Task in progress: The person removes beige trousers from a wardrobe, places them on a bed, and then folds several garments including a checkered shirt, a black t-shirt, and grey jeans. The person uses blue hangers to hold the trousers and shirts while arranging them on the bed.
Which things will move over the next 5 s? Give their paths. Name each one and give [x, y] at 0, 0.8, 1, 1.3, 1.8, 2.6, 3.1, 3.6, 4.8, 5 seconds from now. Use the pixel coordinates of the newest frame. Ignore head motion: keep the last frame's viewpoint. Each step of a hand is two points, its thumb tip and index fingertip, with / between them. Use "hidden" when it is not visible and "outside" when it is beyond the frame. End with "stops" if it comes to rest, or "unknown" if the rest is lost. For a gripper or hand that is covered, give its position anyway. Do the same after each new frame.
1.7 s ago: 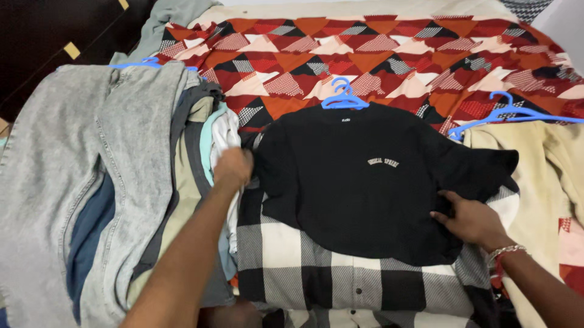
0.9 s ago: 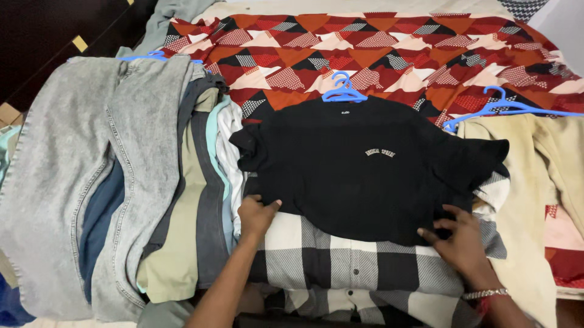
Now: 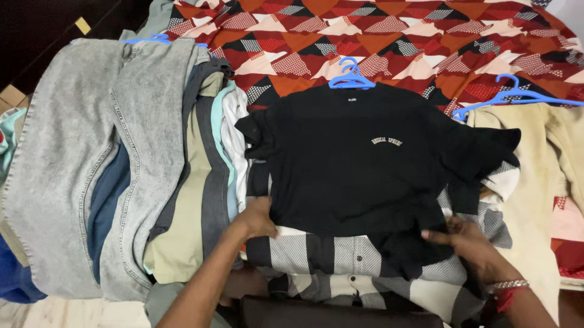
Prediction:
black t-shirt: [358, 169] [357, 182] [355, 184] [356, 184] [356, 187] [357, 188] [349, 169] stops
grey jeans: [109, 132] [109, 132] [109, 132] [109, 132] [109, 132] [109, 132] [109, 132] [109, 132] [126, 179] [149, 181]
blue plastic hanger: [158, 39] [158, 39] [158, 39] [158, 39] [158, 39] [158, 39] [158, 39] [158, 39] [117, 69] [136, 80]
left hand: [277, 237]/[272, 202] [277, 233]/[270, 205] [272, 239]/[270, 227] [277, 210]/[266, 207] [272, 189]/[253, 176] [281, 184]/[273, 158] [290, 194]/[282, 173] [210, 185]/[203, 175] [243, 287]/[232, 291] [221, 251]/[225, 243]
right hand: [427, 233]/[438, 223] [455, 251]/[460, 230] [449, 258]/[452, 244] [432, 232]/[442, 240] [443, 206]/[457, 198] [424, 196]/[433, 173] [377, 204]/[375, 188] [285, 184]/[290, 164] [242, 163]/[243, 164] [224, 198]/[228, 175]

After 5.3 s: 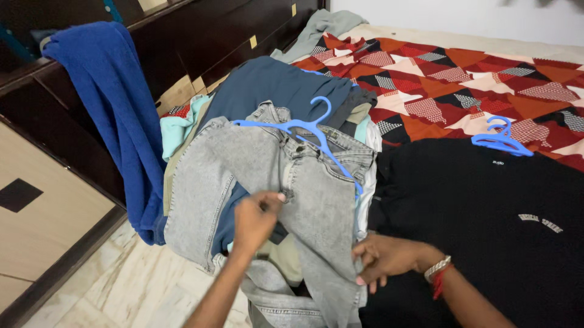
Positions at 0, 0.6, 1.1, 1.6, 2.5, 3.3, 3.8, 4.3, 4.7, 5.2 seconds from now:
grey jeans: [297, 208] [289, 205] [286, 207] [289, 214] [310, 207] [310, 212] [295, 201] [294, 202] [301, 202] [305, 204]
blue plastic hanger: [305, 126] [308, 129] [287, 176] [288, 189] [296, 192] [300, 195] [269, 174] [270, 164] [283, 153] [295, 142]
left hand: [280, 198]/[277, 197] [260, 134]/[246, 107] [250, 150]/[251, 145] [254, 163]/[247, 156] [244, 177]/[234, 167] [241, 181]/[227, 159] [205, 165]/[183, 155] [206, 167]/[198, 173] [219, 171]/[203, 177] [230, 166]/[223, 160]
right hand: [360, 275]/[347, 264] [349, 194]/[361, 184] [348, 199]/[359, 197] [312, 169]/[332, 167] [326, 127]/[333, 109] [352, 189]/[358, 191] [412, 156]/[414, 162] [354, 173]/[350, 175] [371, 154]/[359, 160] [347, 203]/[357, 170]

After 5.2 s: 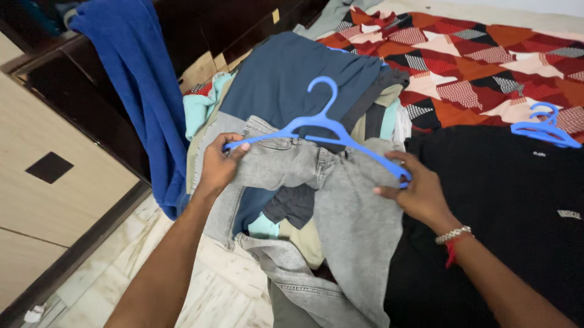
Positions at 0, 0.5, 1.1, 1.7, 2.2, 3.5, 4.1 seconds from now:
grey jeans: [328, 190] [373, 178] [516, 105] outside outside [502, 289] [508, 303]
blue plastic hanger: [318, 121] [386, 41] hidden hidden hidden [539, 221] [554, 246]
left hand: [251, 145]/[243, 138] [253, 129]/[236, 97] unknown
right hand: [374, 192]/[388, 157] [471, 149]/[504, 121] outside outside unknown

